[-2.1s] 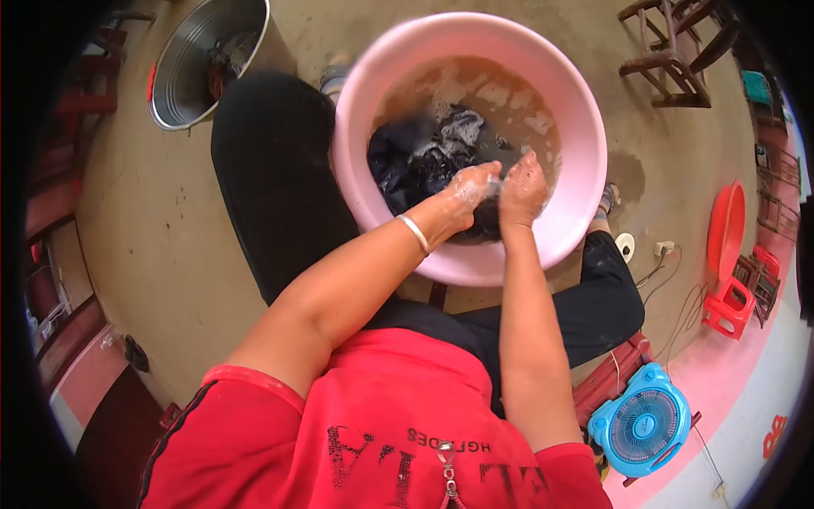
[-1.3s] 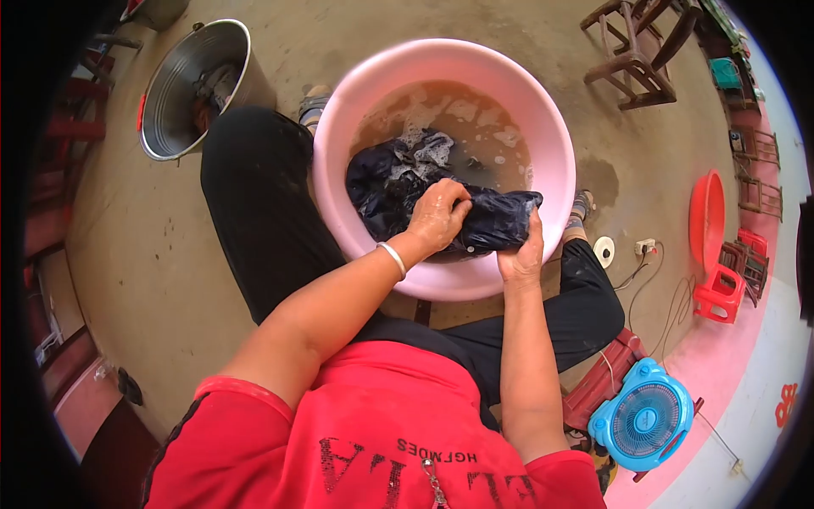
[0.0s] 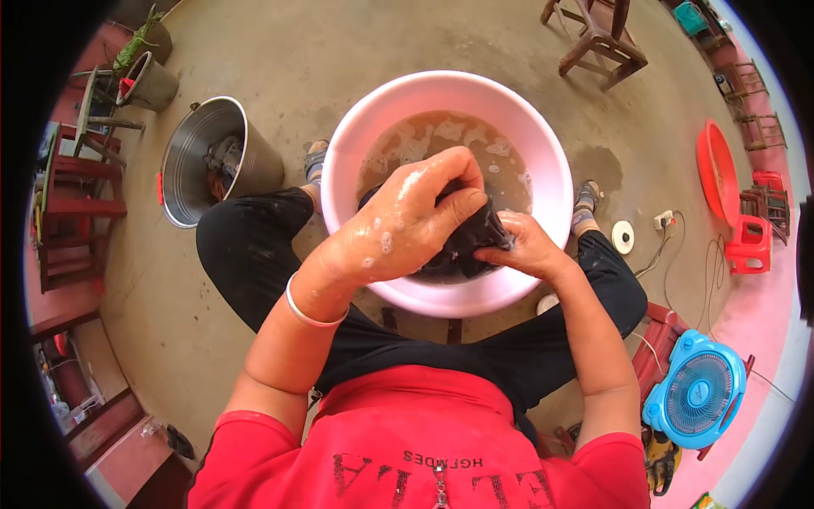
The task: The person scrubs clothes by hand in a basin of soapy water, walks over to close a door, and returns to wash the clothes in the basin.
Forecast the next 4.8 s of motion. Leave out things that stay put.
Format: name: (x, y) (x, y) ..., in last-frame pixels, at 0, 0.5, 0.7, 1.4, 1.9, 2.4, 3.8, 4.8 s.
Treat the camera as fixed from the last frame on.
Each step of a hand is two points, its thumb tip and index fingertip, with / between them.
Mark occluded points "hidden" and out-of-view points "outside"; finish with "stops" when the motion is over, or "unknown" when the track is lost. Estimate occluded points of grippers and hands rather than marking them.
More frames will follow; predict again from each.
dark navy wet garment: (468, 232) (464, 228) (436, 233) (454, 235) (445, 236) (460, 224) (455, 239) (454, 231)
left hand: (480, 201)/(468, 197) (446, 191)/(441, 197) (433, 194)/(439, 201) (437, 194)/(440, 209) (443, 201)/(453, 209) (446, 198)/(439, 199) (446, 198)/(461, 209) (447, 205)/(458, 211)
right hand: (482, 258)/(496, 237) (506, 204)/(499, 186) (444, 214)/(441, 210) (458, 186)/(456, 200) (440, 196)/(441, 203) (500, 226)/(501, 212) (483, 239)/(475, 226) (476, 176)/(478, 192)

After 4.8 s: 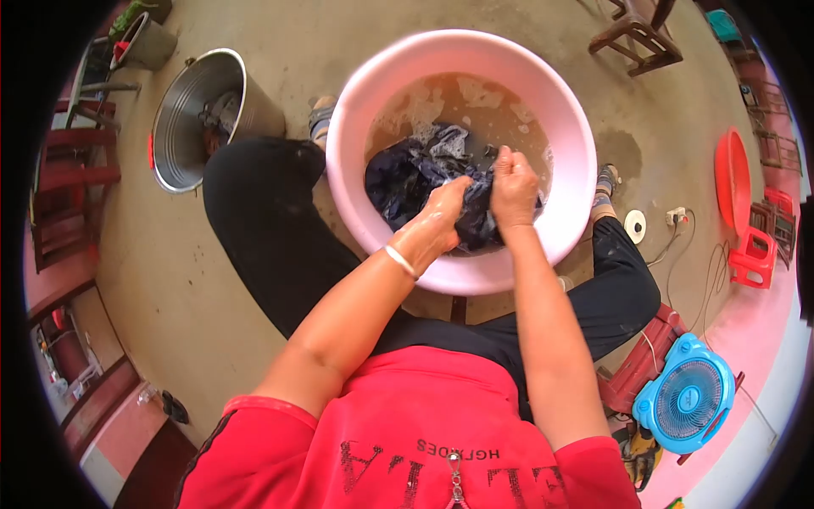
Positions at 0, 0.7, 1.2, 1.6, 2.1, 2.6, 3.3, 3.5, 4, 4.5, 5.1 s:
dark navy wet garment: (474, 207) (468, 202) (464, 210) (458, 217) (470, 217) (457, 207) (482, 226) (475, 227) (491, 220) (543, 212) (512, 219)
left hand: (469, 178)/(481, 186) (444, 153)/(450, 166) (465, 184)/(466, 195) (451, 181)/(458, 192) (477, 186)/(488, 195) (446, 181)/(449, 187) (481, 212)/(457, 230) (472, 205)/(449, 225) (462, 216)/(454, 228) (514, 214)/(519, 185) (495, 205)/(481, 211)
right hand: (504, 149)/(503, 167) (505, 162)/(503, 165) (463, 179)/(470, 182) (481, 180)/(477, 178) (492, 170)/(491, 179) (459, 189)/(468, 188) (509, 220)/(513, 215) (495, 226)/(499, 213) (537, 185)/(530, 192) (616, 185)/(605, 164) (562, 213)/(556, 205)

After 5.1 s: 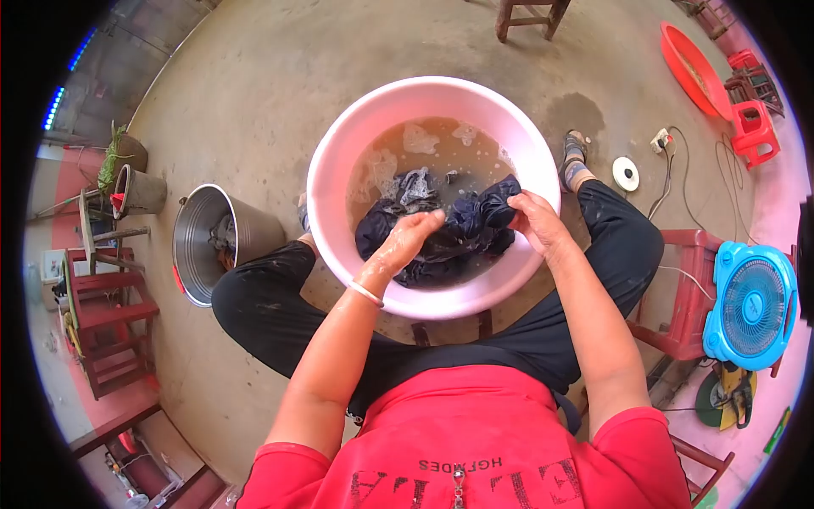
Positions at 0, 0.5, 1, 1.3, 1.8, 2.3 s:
dark navy wet garment: (466, 227) (458, 241) (445, 242) (439, 233) (438, 233) (433, 214)
left hand: (442, 222)/(435, 233) (435, 270)/(423, 265) (420, 248)/(418, 234) (416, 227)/(414, 219) (424, 255)/(412, 256) (405, 227)/(391, 222)
right hand: (510, 199)/(504, 194) (494, 236)/(488, 219) (475, 230)/(473, 218) (476, 192)/(478, 179) (456, 218)/(471, 219) (466, 136)/(466, 142)

